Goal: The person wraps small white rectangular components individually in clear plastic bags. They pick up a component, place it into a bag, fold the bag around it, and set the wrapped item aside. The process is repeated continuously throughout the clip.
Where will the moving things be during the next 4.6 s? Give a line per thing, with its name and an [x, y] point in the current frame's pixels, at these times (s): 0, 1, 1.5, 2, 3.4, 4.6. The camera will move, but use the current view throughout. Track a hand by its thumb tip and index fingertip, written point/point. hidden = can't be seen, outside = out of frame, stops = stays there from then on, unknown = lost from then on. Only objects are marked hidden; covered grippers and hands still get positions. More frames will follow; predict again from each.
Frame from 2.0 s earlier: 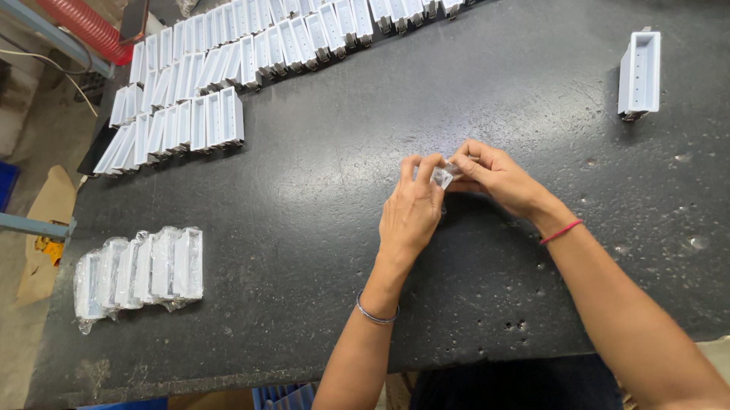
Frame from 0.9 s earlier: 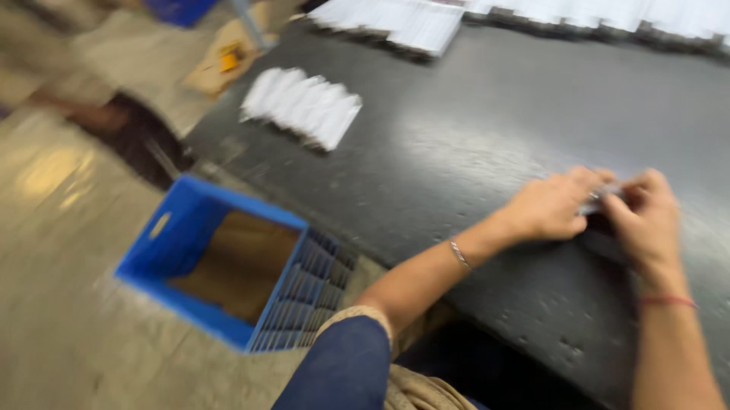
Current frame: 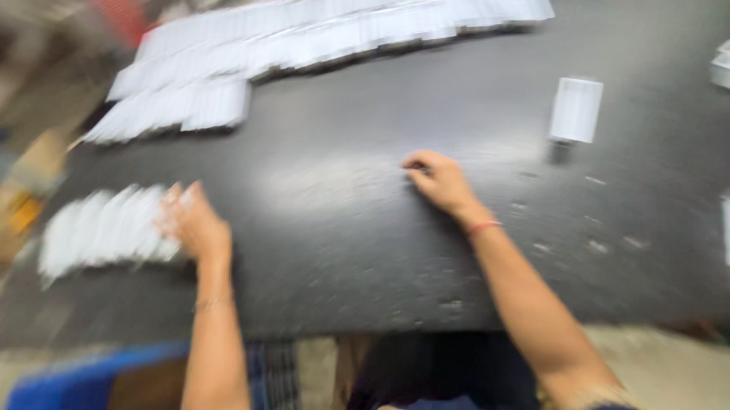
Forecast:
white rectangular component: [576, 112] [476, 169] [427, 191] [429, 193] [437, 204] [437, 204]
clear plastic bag: hidden hidden hidden hidden [450, 150] [421, 161]
left hand: [205, 204]/[194, 176] [412, 157]/[394, 136] [413, 171]/[416, 154] [417, 168]/[417, 162] [437, 172]/[413, 125] [383, 142]/[390, 141]
right hand: [412, 172]/[408, 164] [474, 199]/[489, 197] [613, 317]/[603, 307] [554, 402]/[549, 403] [481, 148]/[476, 135] [471, 138]/[459, 143]

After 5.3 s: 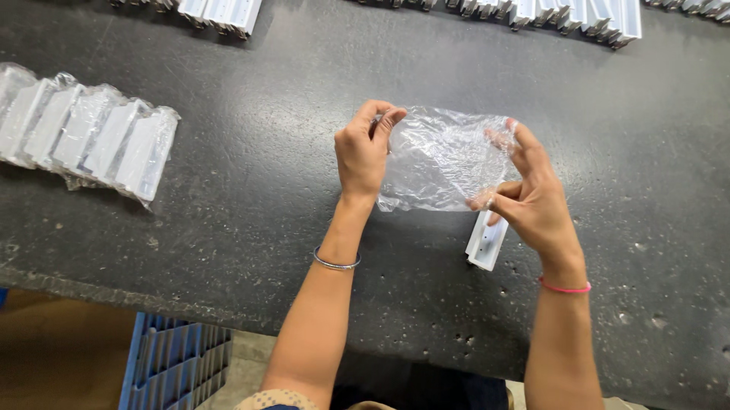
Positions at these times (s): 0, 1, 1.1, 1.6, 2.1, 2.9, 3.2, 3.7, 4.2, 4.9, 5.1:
white rectangular component: [488, 236] [488, 236] [488, 236] [488, 236] [512, 162] [467, 171] [461, 166] [444, 153] [425, 162] [433, 237] [432, 241]
clear plastic bag: [445, 159] [445, 130] [442, 122] [406, 109] [398, 127] [390, 140] [394, 145] [416, 153] [408, 162] [413, 225] [414, 231]
left hand: [402, 111]/[401, 113] [431, 120]/[404, 95] [462, 165]/[452, 130] [410, 144]/[420, 127] [422, 149]/[442, 127] [426, 158]/[446, 127] [436, 168]/[459, 134] [458, 194]/[481, 143] [463, 189]/[466, 126] [436, 196]/[420, 141] [435, 199]/[422, 180]
right hand: [481, 191]/[511, 123] [449, 194]/[515, 114] [449, 191]/[506, 108] [475, 195]/[497, 170] [521, 152]/[525, 143] [459, 192]/[468, 163] [466, 179]/[467, 171] [463, 171]/[468, 165] [460, 208]/[451, 202] [464, 228]/[451, 212] [468, 218]/[452, 203]

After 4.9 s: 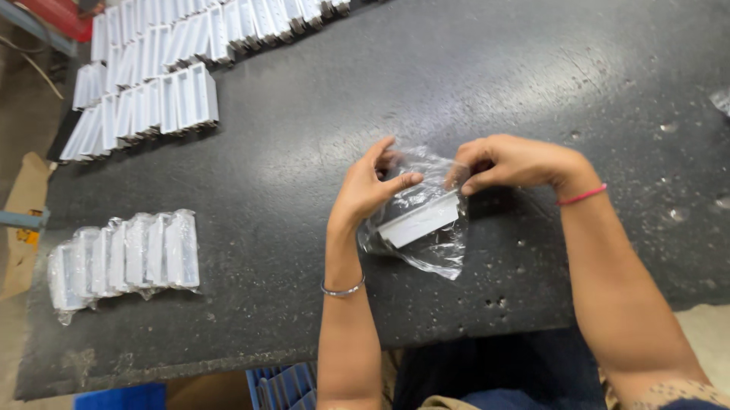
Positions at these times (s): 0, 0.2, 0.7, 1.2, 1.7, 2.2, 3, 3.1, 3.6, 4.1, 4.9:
white rectangular component: [420, 221] [425, 224] [422, 183] [447, 189] [448, 204] [445, 169] [439, 167] [433, 172] [434, 177] [427, 193] [430, 163]
clear plastic bag: [419, 211] [424, 216] [426, 177] [429, 186] [430, 197] [440, 161] [435, 155] [434, 160] [441, 161] [435, 173] [434, 151]
left hand: [424, 176]/[392, 132] [429, 178]/[414, 165] [413, 146]/[408, 144] [378, 136]/[375, 118] [350, 141]/[353, 132] [427, 147]/[424, 141] [419, 159]/[409, 146] [427, 150]/[414, 145] [435, 153]/[423, 133] [436, 156]/[420, 145] [426, 151]/[406, 130]
right hand: [468, 193]/[450, 183] [466, 181]/[447, 174] [441, 164]/[427, 146] [449, 162]/[436, 158] [449, 173]/[436, 169] [457, 142]/[449, 139] [455, 140]/[444, 133] [449, 145]/[437, 139] [447, 149]/[436, 139] [447, 163]/[433, 150] [455, 106]/[453, 107]

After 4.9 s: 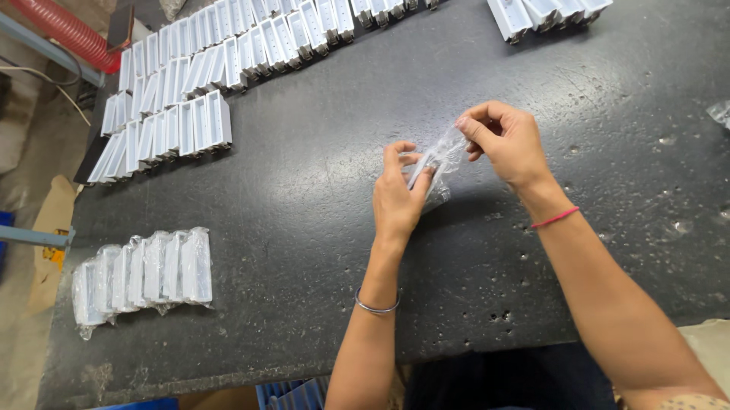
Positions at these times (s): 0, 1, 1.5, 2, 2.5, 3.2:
left hand: [429, 168]/[410, 148] [429, 170]/[412, 143] [425, 169]/[428, 139] [419, 166]/[428, 140] [433, 170]/[438, 148] [430, 170]/[437, 146]
right hand: [456, 124]/[454, 125] [447, 151]/[434, 147] [442, 147]/[433, 148] [456, 143]/[439, 147] [451, 150]/[439, 151] [446, 145]/[431, 152]

